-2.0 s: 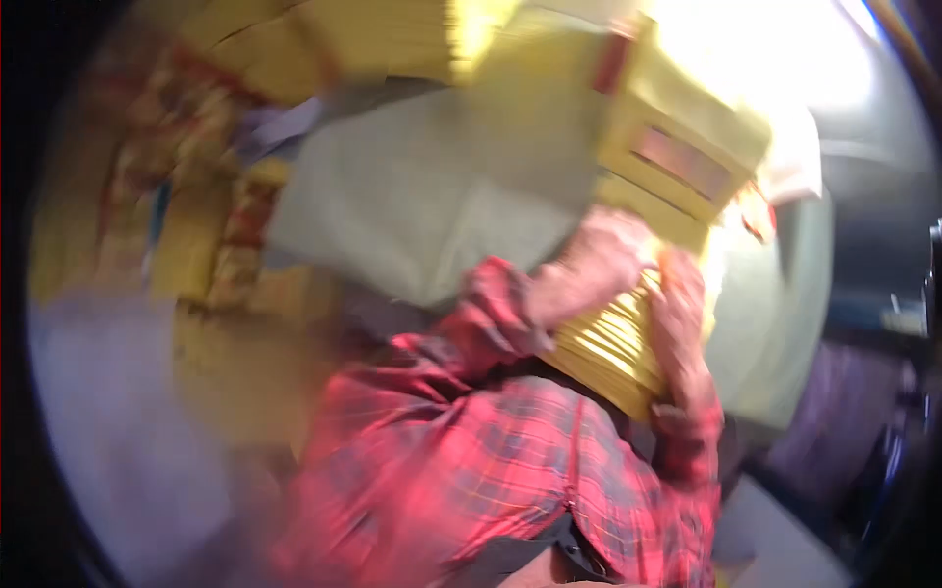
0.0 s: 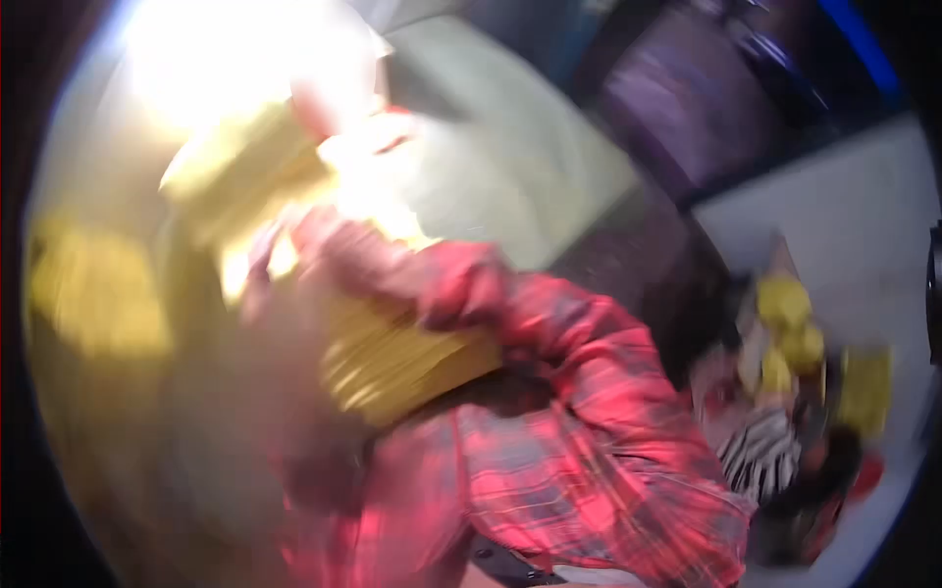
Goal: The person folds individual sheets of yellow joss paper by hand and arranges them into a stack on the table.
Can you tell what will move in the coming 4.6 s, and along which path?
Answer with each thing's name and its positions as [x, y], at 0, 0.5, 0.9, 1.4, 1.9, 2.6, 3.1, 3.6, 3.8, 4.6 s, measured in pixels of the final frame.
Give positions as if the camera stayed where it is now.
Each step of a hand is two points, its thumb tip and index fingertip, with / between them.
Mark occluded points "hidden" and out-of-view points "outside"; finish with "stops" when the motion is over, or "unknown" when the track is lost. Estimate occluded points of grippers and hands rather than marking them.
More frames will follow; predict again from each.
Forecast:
left hand: [311, 268]/[283, 229] [356, 280]/[328, 247] [389, 263]/[372, 240] [373, 249]/[359, 226] [374, 307]/[374, 278] [353, 318]/[316, 298] [295, 346]/[251, 320] [197, 482]/[95, 405] [204, 468]/[98, 396] [279, 356]/[205, 332]
right hand: [310, 262]/[306, 244] [418, 294]/[417, 265] [454, 270]/[458, 258] [463, 296]/[476, 289] [374, 348]/[356, 318] [377, 290]/[363, 258] [365, 302]/[346, 269] [216, 335]/[169, 189] [237, 305]/[192, 157] [307, 245]/[257, 202]

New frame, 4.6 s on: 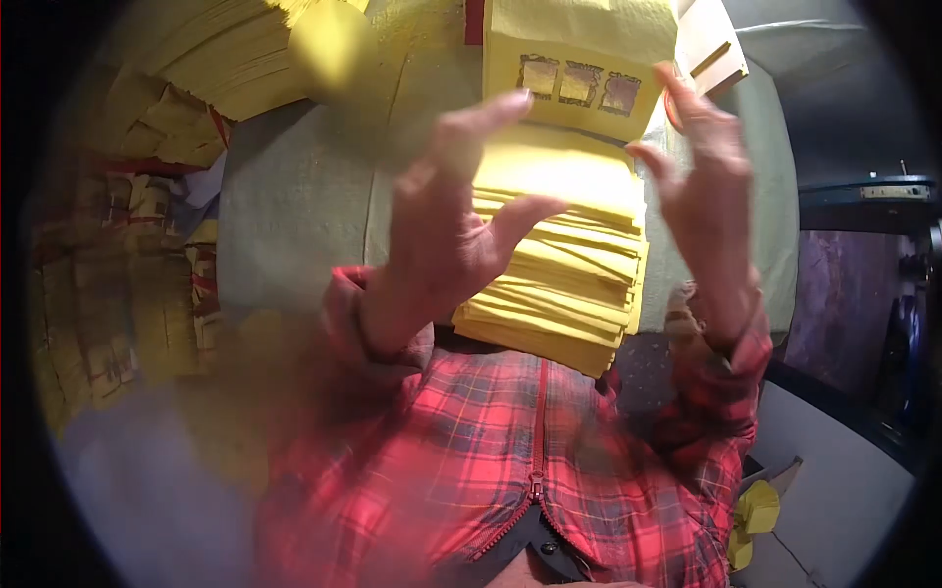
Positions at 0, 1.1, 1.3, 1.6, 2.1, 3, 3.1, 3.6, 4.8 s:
yellow joss paper sheet: hidden [568, 52] [568, 52] [569, 66] [551, 150] hidden hidden hidden hidden
yellow joss paper sheet: hidden hidden hidden hidden hidden [574, 61] [546, 121] [540, 146] hidden
left hand: [557, 200]/[510, 92] [513, 197]/[466, 134] [516, 203]/[475, 140] [519, 208]/[477, 143] [518, 210]/[483, 146] [516, 197]/[477, 136] [514, 192]/[471, 131] [516, 204]/[479, 143] [516, 201]/[482, 139]
right hand: [642, 139]/[664, 67] [597, 203]/[584, 151] [593, 110]/[581, 48] [619, 115]/[607, 81] [613, 72]/[604, 34] [612, 126]/[598, 100] [602, 169]/[587, 138] [614, 90]/[606, 67] [615, 69]/[604, 34]

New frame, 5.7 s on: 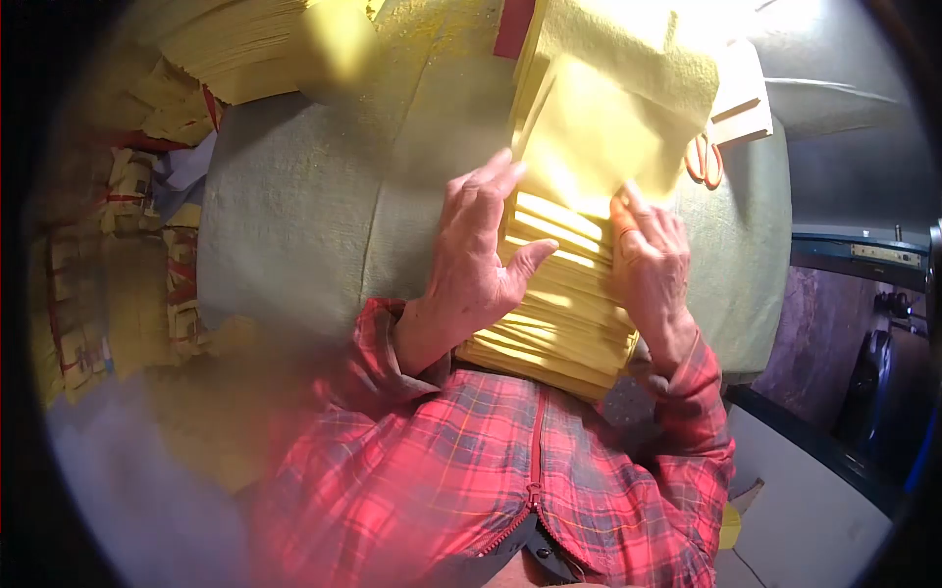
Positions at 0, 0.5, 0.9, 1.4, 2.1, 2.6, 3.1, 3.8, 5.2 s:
stack of folded yellow joss paper: [559, 294] [559, 294] [559, 294] [559, 294] [559, 294] [559, 294] [559, 294] [548, 295] [551, 315]
yellow joss paper sheet: [601, 135] [569, 193] [564, 199] [580, 190] [724, 181] [571, 194] [591, 214] [565, 216] hidden
left hand: [549, 239]/[518, 160] [554, 221]/[525, 144] [541, 229]/[509, 162] [551, 209]/[523, 141] [538, 192]/[527, 190] [535, 201]/[517, 164] [588, 245]/[581, 214] [514, 216]/[522, 184] [504, 380]/[517, 372]
right hand: [618, 223]/[618, 199] [584, 220]/[594, 189] [573, 237]/[590, 203] [594, 232]/[600, 211] [777, 194]/[778, 164] [599, 216]/[611, 193] [552, 276]/[565, 233] [573, 264]/[597, 213] [556, 354]/[561, 293]

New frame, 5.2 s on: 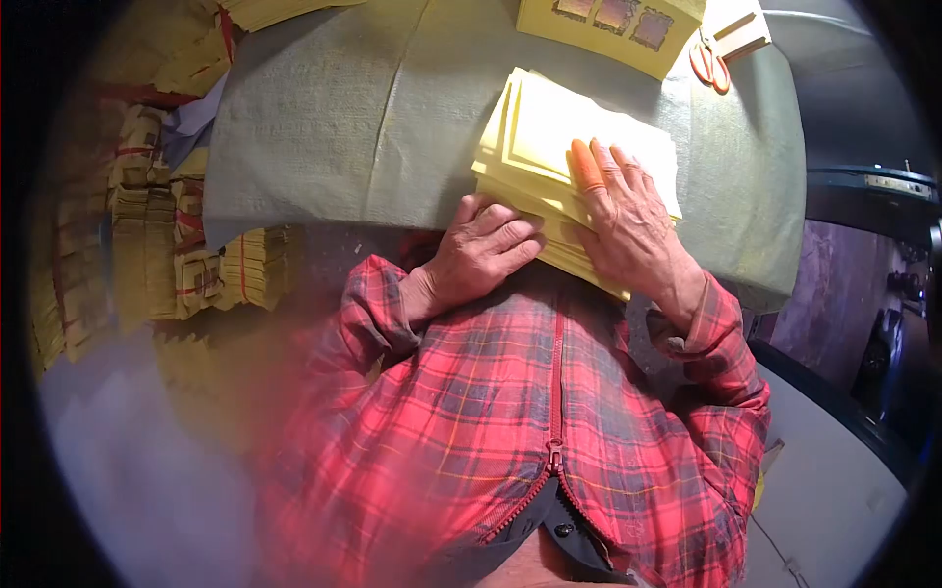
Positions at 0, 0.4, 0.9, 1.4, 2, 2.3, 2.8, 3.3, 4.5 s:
stack of folded yellow joss paper: [571, 179] [573, 176] [584, 175] [574, 179] [578, 188] [589, 183] [576, 135] [587, 135] [492, 192]
left hand: [524, 252]/[538, 240] [529, 245]/[541, 233] [539, 213]/[556, 201] [509, 231]/[517, 210] [515, 221]/[490, 169] [549, 200]/[529, 138] [502, 165]/[479, 114] [597, 123]/[599, 82] [422, 214]/[368, 177]
right hand: [579, 223]/[580, 144] [590, 203]/[571, 137] [609, 179]/[576, 126] [585, 227]/[577, 152] [598, 194]/[577, 141] [609, 181]/[585, 126] [594, 181]/[574, 127] [587, 204]/[602, 134] [497, 200]/[507, 142]

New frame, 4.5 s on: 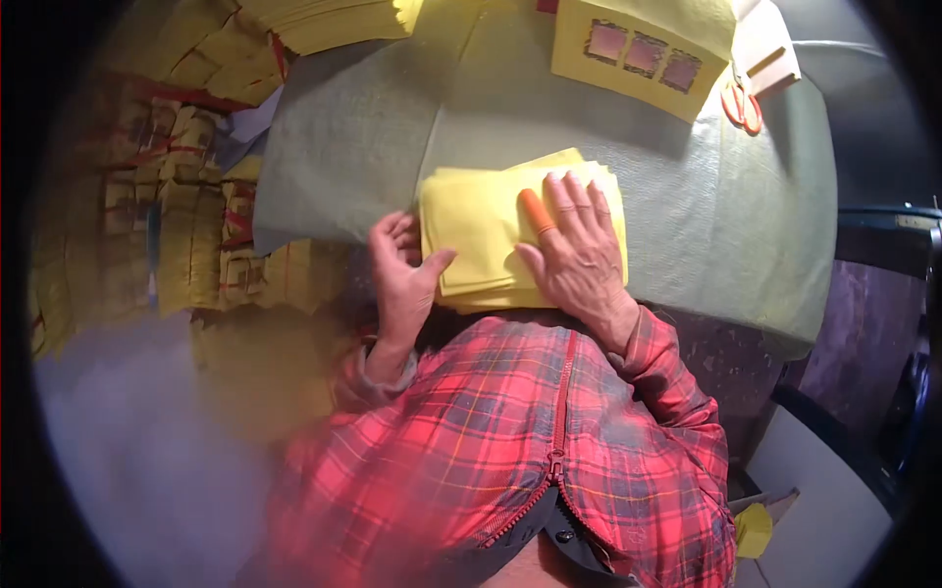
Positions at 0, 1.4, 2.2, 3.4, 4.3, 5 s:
stack of folded yellow joss paper: [518, 235] [574, 176] [559, 143] [602, 253] [608, 187] [606, 202]
left hand: [455, 249]/[408, 210] [510, 225]/[482, 112] [529, 180]/[510, 130] [501, 192]/[525, 211] [454, 135]/[508, 135] [492, 103]/[527, 105]
right hand: [523, 242]/[534, 188] [664, 230]/[703, 113] [666, 174]/[621, 93] [676, 185]/[655, 163] [739, 183]/[702, 152] [709, 186]/[709, 148]

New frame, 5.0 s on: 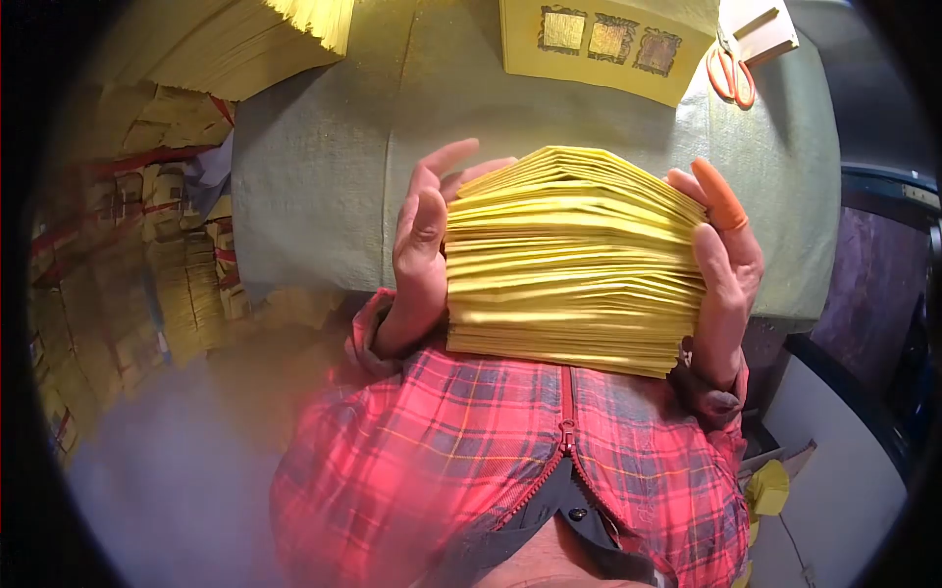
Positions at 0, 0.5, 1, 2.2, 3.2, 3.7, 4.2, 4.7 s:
stack of folded yellow joss paper: [571, 262] [564, 264] [549, 265] [574, 271] [580, 300] [590, 283] [509, 210] [583, 182]
left hand: [421, 179]/[472, 144] [451, 164]/[492, 140] [427, 168]/[497, 149] [408, 169]/[505, 160] [554, 387]/[576, 265] [538, 335]/[577, 266] [486, 237]/[497, 189] [541, 245]/[533, 167]
right hand: [694, 220]/[696, 164] [683, 214]/[684, 157] [529, 326]/[513, 205] [727, 211]/[692, 166] [606, 334]/[577, 259] [660, 285]/[636, 218] [557, 332]/[565, 233] [627, 250]/[651, 180]

